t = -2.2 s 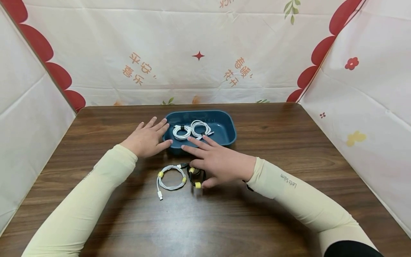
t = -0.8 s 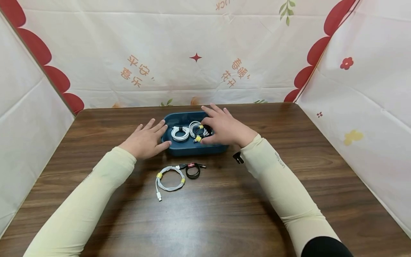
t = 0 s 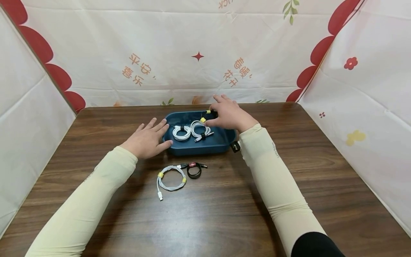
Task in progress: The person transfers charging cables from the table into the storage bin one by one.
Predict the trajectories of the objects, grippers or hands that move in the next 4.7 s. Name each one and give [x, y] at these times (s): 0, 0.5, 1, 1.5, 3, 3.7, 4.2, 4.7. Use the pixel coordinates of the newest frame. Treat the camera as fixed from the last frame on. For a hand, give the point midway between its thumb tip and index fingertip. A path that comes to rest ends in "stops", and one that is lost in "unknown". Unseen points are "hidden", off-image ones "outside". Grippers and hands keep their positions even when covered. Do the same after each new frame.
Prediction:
black coiled cable with yellow ties: [209, 116] [209, 113] [209, 111] [212, 118] [212, 127] stops
right hand: [213, 119] [214, 114] [215, 112] [217, 118] [214, 108] [231, 130] stops

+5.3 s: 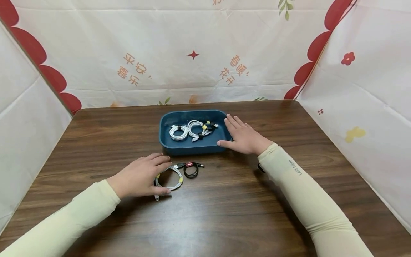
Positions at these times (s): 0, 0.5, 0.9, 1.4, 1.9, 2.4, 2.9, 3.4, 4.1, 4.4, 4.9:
white coiled cable with yellow ties: [168, 178] [168, 178] [169, 179] [168, 181] [167, 183] [169, 185] [168, 186] [167, 179] [171, 173] [175, 166] [179, 157]
left hand: [178, 177] [177, 178] [177, 178] [176, 181] [174, 183] [176, 185] [176, 186] [175, 181] [179, 175] [183, 167] [186, 158]

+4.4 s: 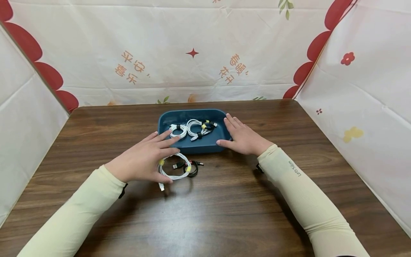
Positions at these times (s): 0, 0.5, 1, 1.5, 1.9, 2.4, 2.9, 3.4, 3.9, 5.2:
white coiled cable with yellow ties: [174, 166] [178, 156] [183, 145] [193, 140] [200, 135] [204, 132] [208, 126] [212, 123] [211, 129] [214, 139]
left hand: [182, 167] [185, 158] [190, 148] [200, 141] [207, 137] [211, 133] [214, 127] [218, 124] [219, 129] [222, 136]

